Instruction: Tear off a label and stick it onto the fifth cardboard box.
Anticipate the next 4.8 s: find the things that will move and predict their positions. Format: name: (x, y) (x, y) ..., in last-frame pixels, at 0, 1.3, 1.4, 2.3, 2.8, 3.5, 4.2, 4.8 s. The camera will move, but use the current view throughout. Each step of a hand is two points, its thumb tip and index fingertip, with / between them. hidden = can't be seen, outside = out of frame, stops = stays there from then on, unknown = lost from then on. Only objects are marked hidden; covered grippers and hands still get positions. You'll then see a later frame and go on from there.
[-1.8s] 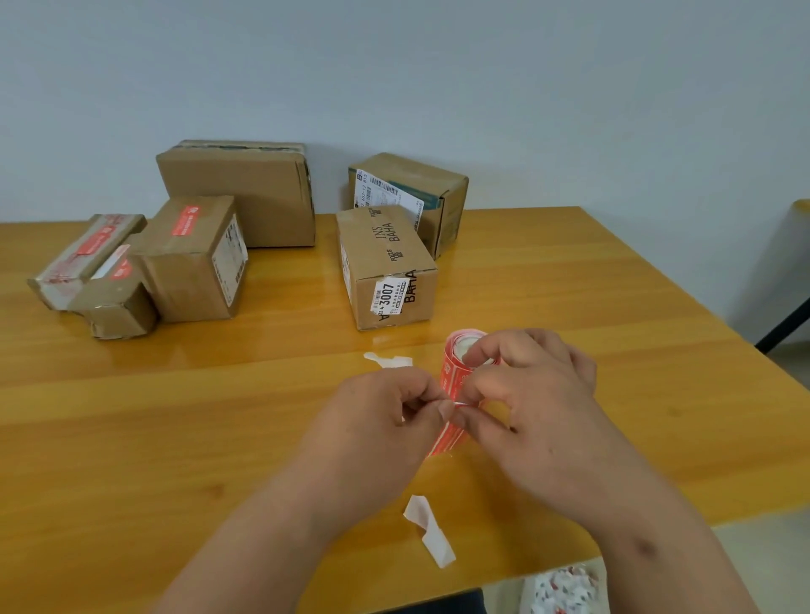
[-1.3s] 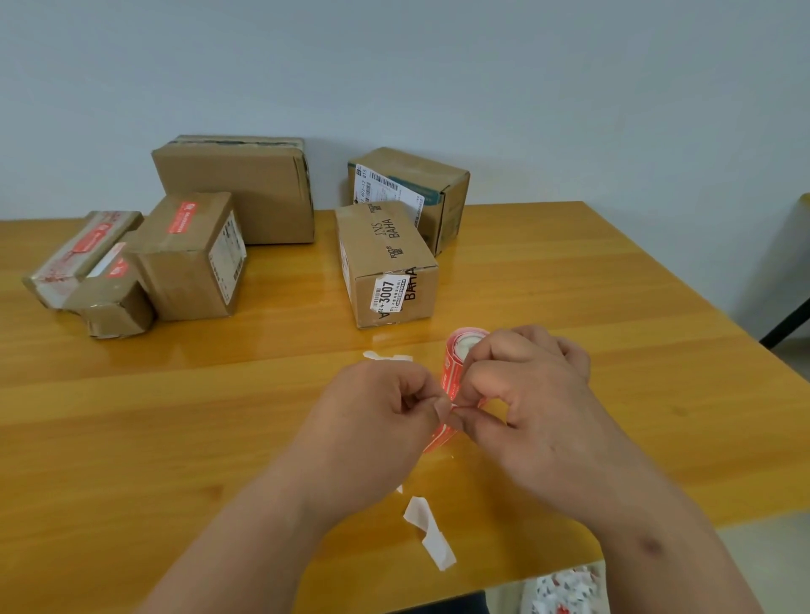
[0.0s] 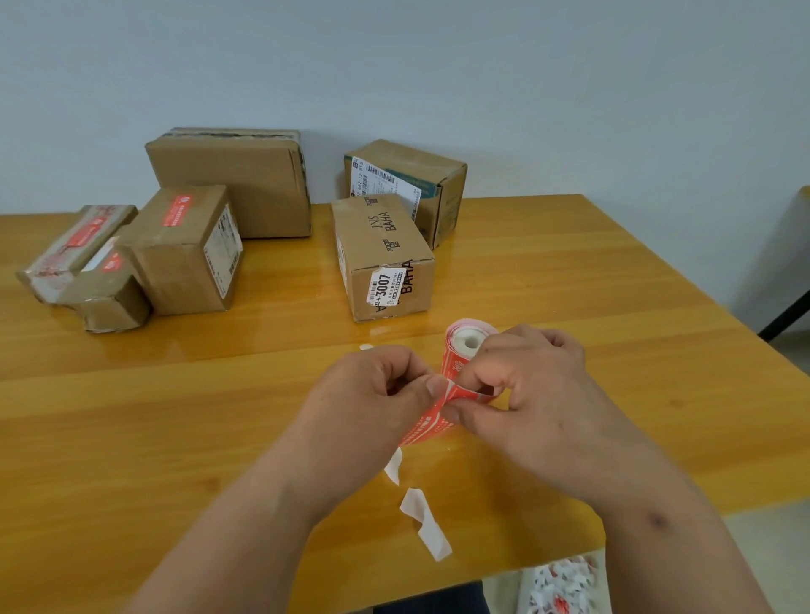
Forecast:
red label sticker: (428, 409) (431, 393) (431, 393) (433, 395) (426, 389) (430, 385) (438, 380) (454, 373)
left hand: (447, 372)/(444, 405) (443, 372)/(454, 396) (442, 372)/(453, 396) (450, 378)/(457, 390) (443, 371)/(447, 380) (438, 383)/(439, 374) (452, 397)/(454, 378) (458, 393)/(436, 339)
right hand: (436, 411)/(456, 414) (437, 411)/(477, 420) (441, 408)/(479, 419) (426, 412)/(460, 420) (432, 413)/(456, 392) (413, 422)/(441, 406) (426, 413)/(468, 424) (427, 413)/(466, 425)

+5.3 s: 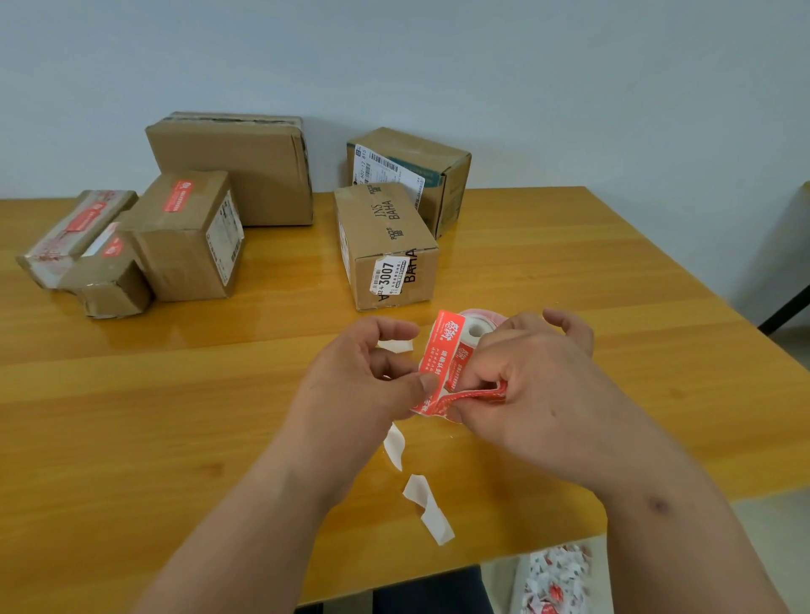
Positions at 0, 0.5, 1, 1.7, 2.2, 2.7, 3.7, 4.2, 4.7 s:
roll of red labels: (475, 339) (469, 345) (470, 347) (436, 370) stops
red label sticker: (438, 360) (423, 349) (391, 332) (403, 319) (406, 335) (419, 340) (349, 313) (359, 345) (381, 240)
white backing paper strip: hidden hidden hidden hidden hidden (405, 375) (344, 422) stops
left hand: (440, 378)/(422, 331) (432, 361)/(409, 325) (399, 344)/(377, 312) (411, 341)/(392, 297) (406, 363)/(366, 321) (393, 367)/(404, 381) (297, 320)/(307, 316) (314, 343)/(320, 320) (288, 285)/(292, 253)
right hand: (436, 398)/(462, 403) (441, 395)/(470, 405) (449, 392)/(466, 391) (412, 374)/(419, 398) (406, 381)/(407, 412) (396, 387)/(397, 411) (428, 315)/(413, 319) (395, 344)/(394, 316) (408, 243)/(404, 227)

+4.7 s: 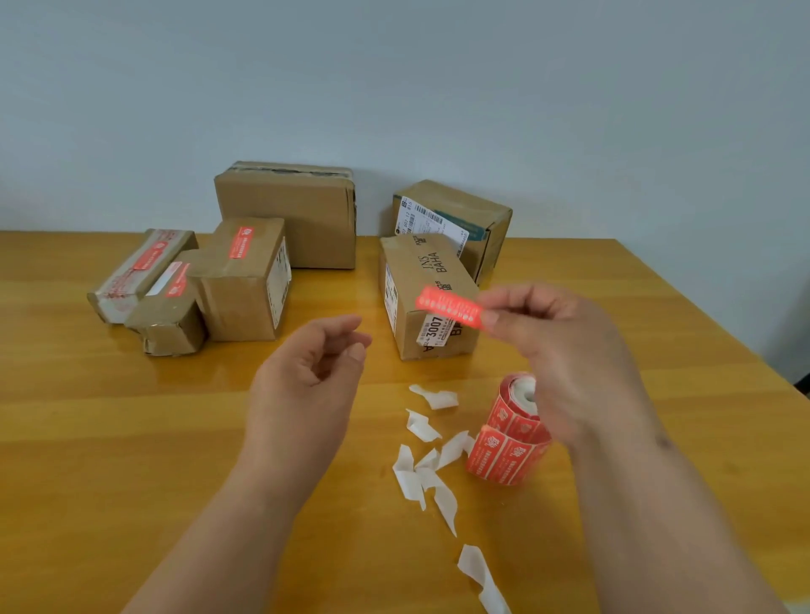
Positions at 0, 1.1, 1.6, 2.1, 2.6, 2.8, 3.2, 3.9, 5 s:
INS BAHA cardboard box: (429, 291) (346, 326) (309, 452) (307, 468) stops
red label sticker: (451, 308) (429, 262) (366, 336) (297, 423) (283, 430) (282, 432) (286, 435) (290, 437) (300, 443)
left hand: (357, 345)/(365, 315) (402, 447)/(402, 384) (269, 445)/(238, 383) (213, 382)/(235, 401) (260, 407)/(250, 433) (258, 409)/(245, 441) (262, 411)/(251, 432) (283, 412)/(254, 430) (275, 407)/(248, 383)
right hand: (476, 311)/(476, 298) (443, 286)/(460, 254) (398, 338)/(394, 310) (309, 388)/(306, 363) (296, 393)/(293, 373) (301, 396)/(298, 377) (303, 406)/(301, 373) (299, 406)/(300, 373) (343, 389)/(349, 363)

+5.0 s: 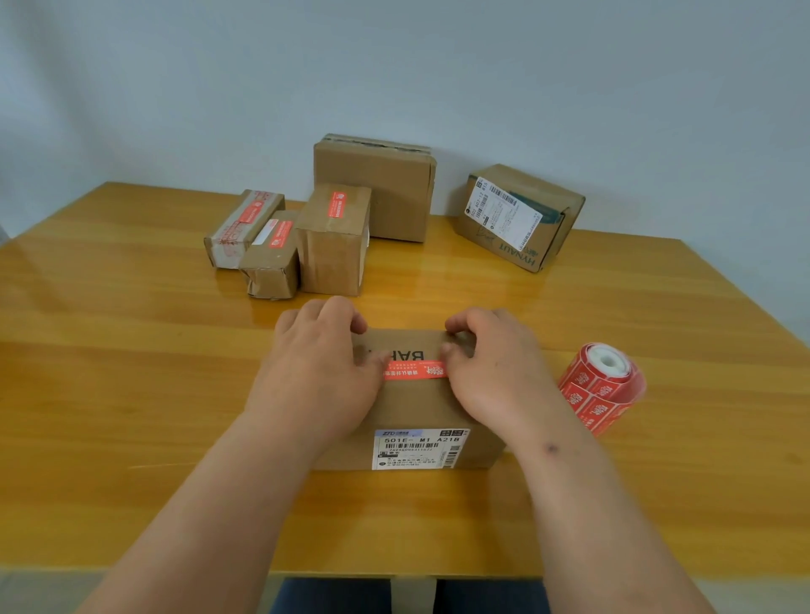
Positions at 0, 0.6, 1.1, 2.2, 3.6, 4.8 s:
roll of red labels: (601, 385) (601, 385) (601, 385) (601, 385) (658, 384) (680, 377)
left hand: (386, 339)/(364, 316) (349, 336)/(362, 306) (369, 366)/(365, 306) (285, 345)/(308, 328) (614, 372)/(604, 373) (606, 375)/(611, 412)
right hand: (442, 333)/(443, 313) (456, 340)/(438, 311) (442, 350)/(440, 309) (495, 324)/(488, 337) (609, 401)/(616, 403) (623, 399)/(629, 414)

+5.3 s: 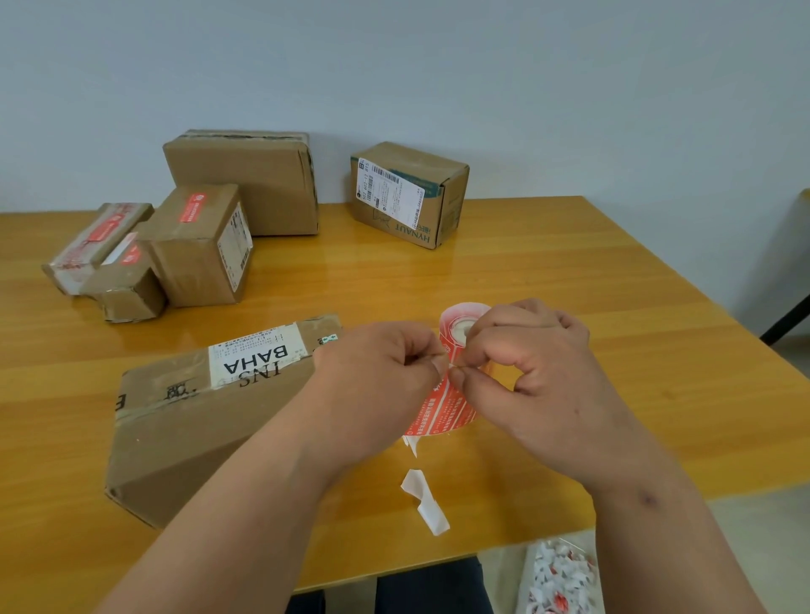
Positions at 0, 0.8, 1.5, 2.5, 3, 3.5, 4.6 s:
roll of red labels: (461, 346) (467, 348) (468, 340) (467, 337) (473, 334) (471, 331) (462, 351)
red label sticker: (428, 403) (428, 390) (426, 383) (433, 364) (437, 354) (434, 352) (392, 316)
left hand: (441, 349)/(441, 381) (458, 338)/(453, 376) (453, 340)/(450, 373) (451, 351)/(444, 370) (452, 333)/(442, 358) (444, 342)/(432, 368) (403, 311)/(398, 331)
right hand: (450, 374)/(460, 389) (447, 375)/(472, 374) (437, 383)/(468, 372) (428, 385)/(459, 389) (418, 393)/(452, 379) (424, 389)/(441, 382) (417, 401)/(441, 382)

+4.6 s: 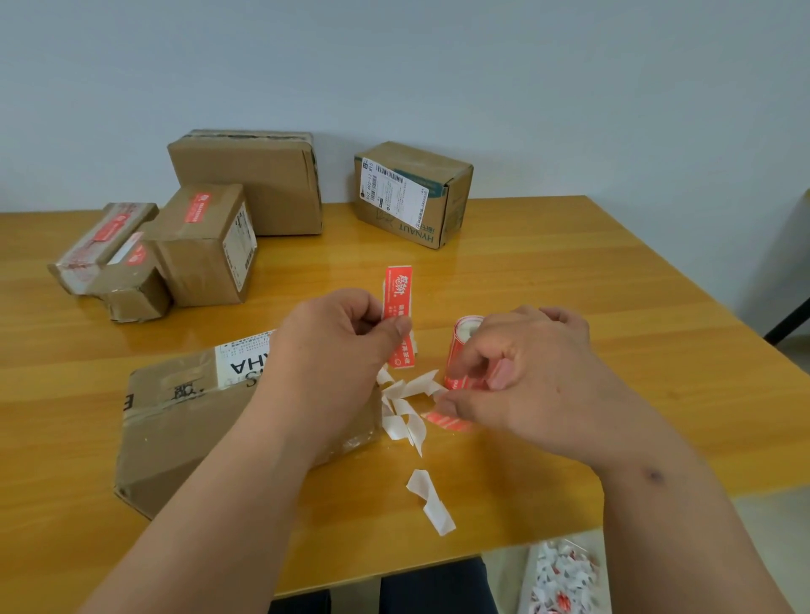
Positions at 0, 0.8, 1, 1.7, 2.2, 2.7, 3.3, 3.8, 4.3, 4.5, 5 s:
roll of red labels: (467, 352) (442, 394) stops
red label sticker: (399, 317) (379, 318) (375, 322) (342, 334) (340, 338) (357, 319) (334, 360) (356, 341) (359, 332) (365, 363) (267, 304)
white backing paper strip: hidden hidden hidden hidden hidden hidden hidden (366, 358) (350, 379) (359, 385) (414, 349)
left hand: (409, 312)/(404, 332) (376, 304)/(377, 324) (383, 353)/(378, 334) (338, 355)/(338, 353) (330, 352)/(336, 360) (342, 356)/(344, 352) (329, 364)/(332, 376) (310, 377)/(308, 397) (340, 376)/(340, 399) (330, 373)/(327, 396) (239, 325)/(242, 340)
right hand: (423, 402)/(447, 382) (378, 336)/(389, 362) (375, 333)/(387, 367) (344, 358)/(334, 369) (326, 359)/(324, 371) (339, 351)/(332, 374) (334, 369)/(336, 390) (360, 370)/(368, 390) (352, 366)/(360, 389) (363, 369)/(381, 389) (439, 369)/(449, 396)

